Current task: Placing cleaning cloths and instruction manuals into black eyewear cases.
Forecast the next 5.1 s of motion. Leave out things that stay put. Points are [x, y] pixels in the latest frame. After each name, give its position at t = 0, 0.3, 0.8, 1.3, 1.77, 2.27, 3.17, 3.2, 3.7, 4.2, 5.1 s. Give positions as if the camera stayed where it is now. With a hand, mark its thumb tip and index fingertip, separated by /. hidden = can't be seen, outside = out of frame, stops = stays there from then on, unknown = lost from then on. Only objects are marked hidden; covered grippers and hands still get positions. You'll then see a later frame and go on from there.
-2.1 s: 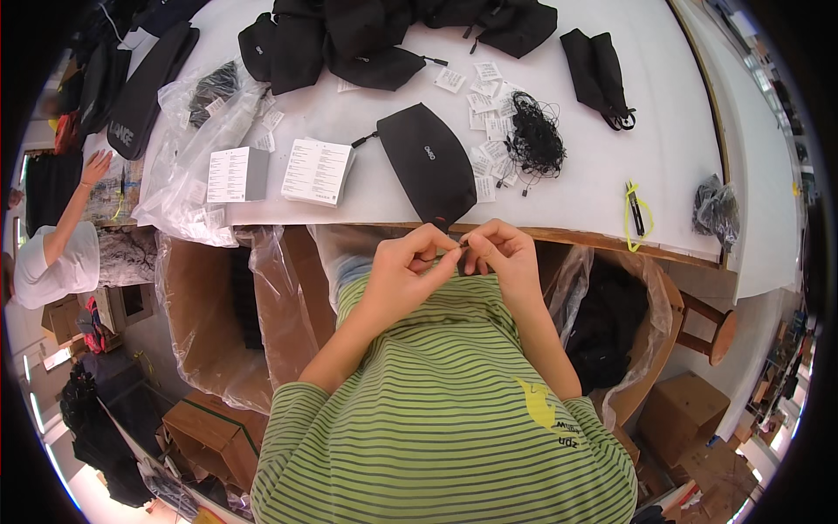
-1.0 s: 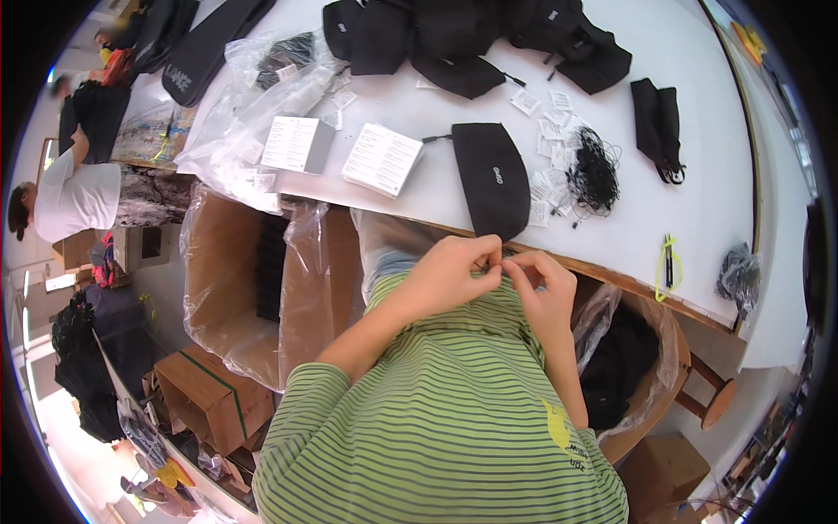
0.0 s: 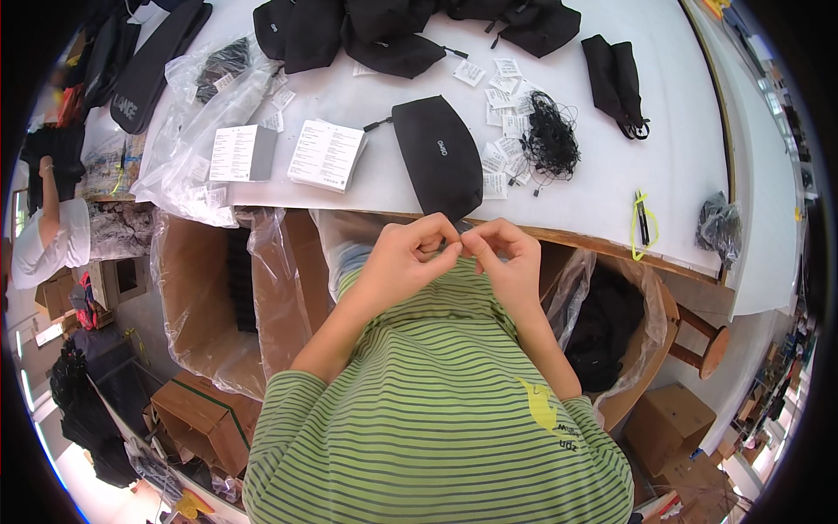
black zippered eyewear pouch: [437, 156] [437, 156] [446, 134] [438, 170] [428, 183] [429, 188] [443, 182] [444, 182] [443, 180] [448, 190] [450, 186]
dark gray hang tag with leaflet and cord: hidden hidden [485, 260] [486, 266] [496, 282] [497, 284] [498, 265] [499, 268] [514, 273] [613, 209] [594, 172]
left hand: [456, 250]/[448, 246] [453, 248]/[446, 244] [454, 254]/[452, 237] [429, 216]/[441, 196] [424, 221]/[440, 202] [427, 223]/[439, 207] [443, 212]/[454, 178] [443, 212]/[454, 178] [455, 215]/[469, 193] [464, 227]/[474, 212] [437, 208]/[436, 193]
right hand: [466, 235]/[463, 235] [473, 213]/[471, 211] [454, 176]/[459, 147] [492, 194]/[481, 175] [486, 211]/[474, 194] [480, 210]/[470, 198] [504, 254]/[514, 241] [506, 255]/[512, 247] [496, 282]/[490, 268] [629, 202]/[612, 205] [603, 163]/[600, 149]

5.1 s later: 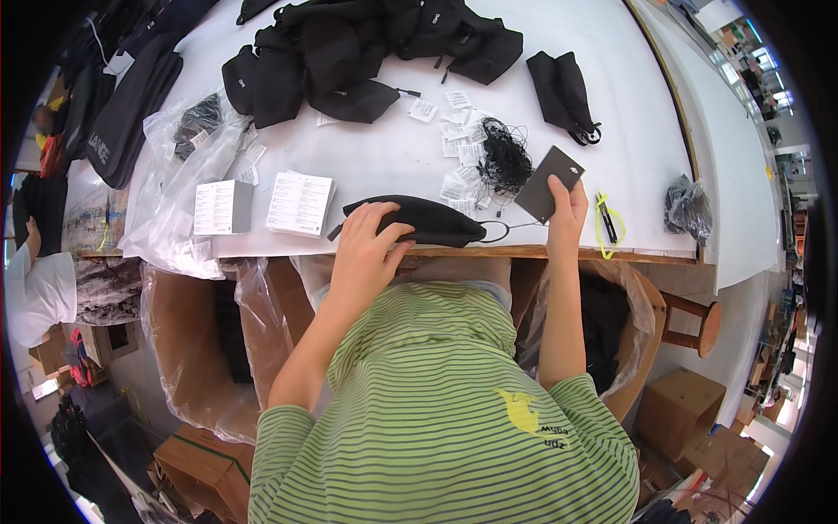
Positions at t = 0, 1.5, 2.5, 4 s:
black zippered eyewear pouch: [416, 220] [416, 220] [421, 221] [423, 268]
left hand: [407, 243]/[405, 229] [466, 153]/[461, 136] [410, 229]/[408, 212] [420, 261]/[426, 248]
right hand: [556, 175]/[552, 162] [444, 236]/[455, 226] [446, 225]/[449, 208] [455, 211]/[462, 204]

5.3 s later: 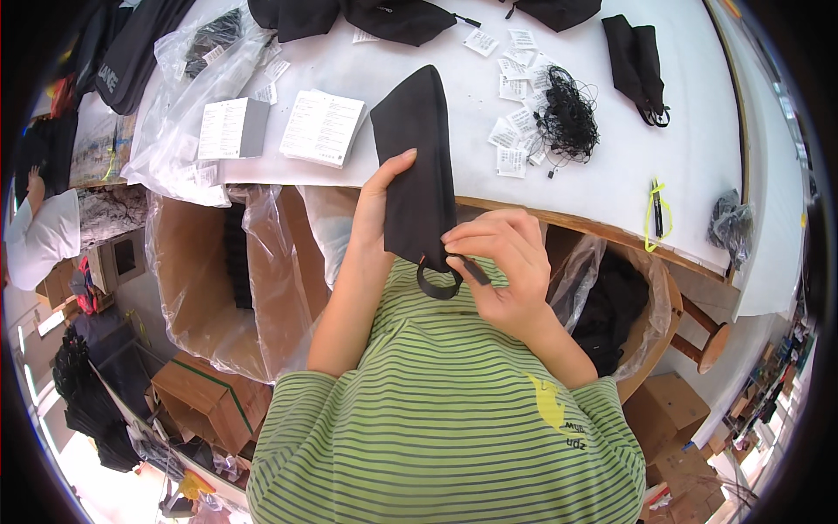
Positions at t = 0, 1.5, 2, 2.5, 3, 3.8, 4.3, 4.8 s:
black zippered eyewear pouch: [418, 168] [397, 163] [428, 169] [464, 181] [485, 179] [665, 68] [687, 69] [687, 69]
dark gray hang tag with white leaflet: hidden hidden hidden hidden hidden [317, 127] [309, 133] [326, 184]
left hand: [404, 150]/[423, 152] [390, 153]/[415, 147] [415, 179]/[432, 170] [419, 184]/[409, 171] [440, 191]/[416, 161] [316, 133]/[284, 108] [302, 142]/[276, 136] [336, 189]/[344, 164]
right hand: [456, 257]/[456, 248] [454, 243]/[459, 229] [456, 233]/[465, 201] [510, 208]/[513, 185] [508, 200]/[513, 188] [655, 81]/[664, 82] [657, 105]/[666, 98] [584, 121]/[589, 115]

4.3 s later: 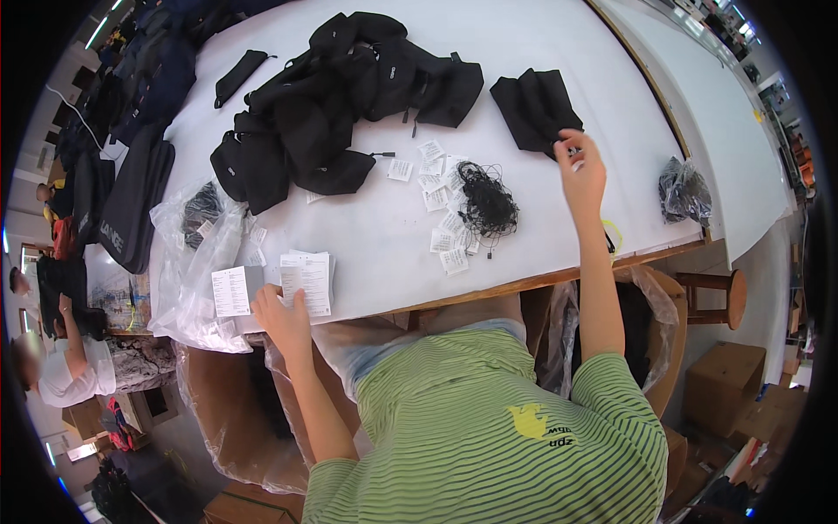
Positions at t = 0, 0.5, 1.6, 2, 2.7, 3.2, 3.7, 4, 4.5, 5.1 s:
dark gray hang tag with white leaflet: [299, 283] [320, 324] [364, 314] [372, 313] [402, 320] [409, 341] [424, 336] [415, 291] [448, 301] [451, 307]
tangled bundle of black cords: [486, 202] [486, 202] [474, 191] stops
thin black tag cord: hidden [509, 184] [528, 105] [506, 138] [423, 294] [420, 308] [415, 309] [430, 302] [458, 291] [464, 302]
black zippered eyewear pouch: hidden hidden hidden hidden [299, 135] [299, 135] [299, 135] [299, 135] [306, 100] [295, 129]
left hand: [296, 291]/[275, 291] [328, 326]/[329, 305] [384, 326]/[373, 299] [391, 318]/[387, 300] [413, 314]/[401, 297] [404, 326]/[404, 315] [406, 308]/[408, 309] [337, 160]/[311, 138] [296, 124]/[285, 106] [387, 181]/[389, 149]
right hand: [558, 145]/[563, 134] [511, 191]/[514, 183] [532, 93]/[539, 92] [517, 134]/[518, 138] [427, 304]/[424, 276] [425, 314]/[427, 304] [419, 317]/[426, 315] [431, 307]/[437, 306] [459, 305]/[465, 307] [467, 310]/[472, 311]

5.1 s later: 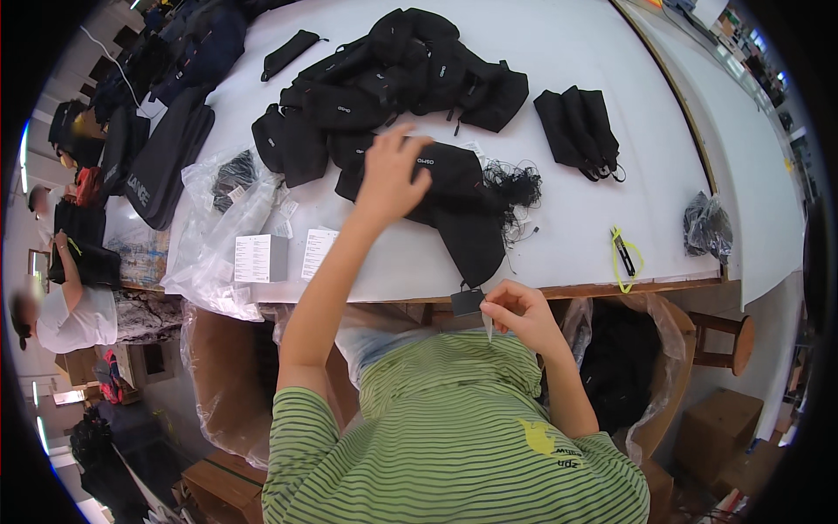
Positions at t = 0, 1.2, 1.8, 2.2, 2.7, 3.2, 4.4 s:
dark gray hang tag with white leaflet: [469, 303] hidden [449, 302] hidden hidden hidden [489, 324]
thin black tag cord: [482, 300] [466, 292] [469, 286] [462, 293] [463, 295] [463, 297] hidden
black zippered eyewear pouch: [448, 173] [445, 220] [443, 225] [442, 225] [442, 225] [442, 225] [447, 247]
black zippered eyewear pouch: [473, 241] [454, 235] stops
black zippered eyewear pouch: [356, 181] [371, 195] stops
left hand: [422, 173]/[428, 142] [451, 293]/[451, 280] [431, 287]/[429, 282] [453, 298]/[449, 292] [456, 302]/[452, 295] [455, 306]/[453, 295] [424, 273]/[432, 252]
right hand: [484, 308]/[488, 310] [460, 295]/[463, 284] [484, 295]/[488, 284] [476, 284]/[478, 281] [468, 287]/[471, 288] [466, 295]/[471, 293] [485, 271]/[471, 254]

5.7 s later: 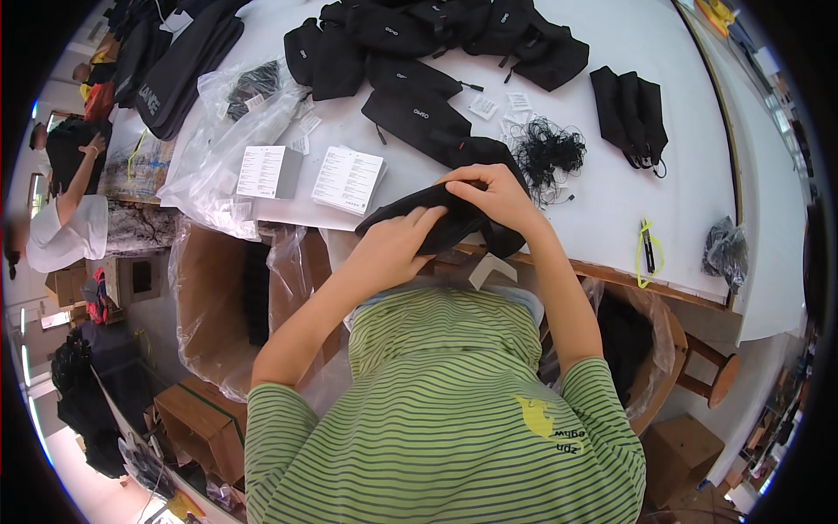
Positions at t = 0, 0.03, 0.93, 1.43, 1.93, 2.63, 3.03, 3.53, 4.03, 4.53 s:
dark gray hang tag with white leaflet: [491, 269] [489, 268] [560, 251] [632, 208] [611, 192] [525, 198] hidden hidden hidden [507, 200]
thin black tag cord: hidden hidden [542, 228] [572, 221] [567, 229] hidden hidden hidden hidden hidden
black zippered eyewear pouch: [439, 216] [440, 216] [436, 203] [469, 217] [472, 254] [461, 256] [467, 260] [463, 284] [521, 227] [488, 191]
small white sachet: [483, 107] [483, 107] [483, 107] [483, 107] [483, 107] [483, 107] [483, 107] [483, 107] [487, 83] hidden
left hand: [428, 253]/[438, 214] [431, 252]/[440, 210] [438, 222]/[463, 202] [446, 240]/[448, 222] [448, 283]/[443, 264] [443, 283]/[447, 265] [458, 286]/[466, 271] [493, 202]/[496, 204] [489, 93]/[484, 81] [345, 461]/[549, 432]
right hand: [451, 189]/[442, 185] [452, 187]/[443, 183] [542, 257]/[549, 228] [643, 195]/[626, 198] [610, 185]/[592, 189] [553, 192]/[543, 200] [484, 267]/[491, 264] [489, 316]/[495, 299] [557, 276]/[554, 264] [532, 240]/[530, 227]

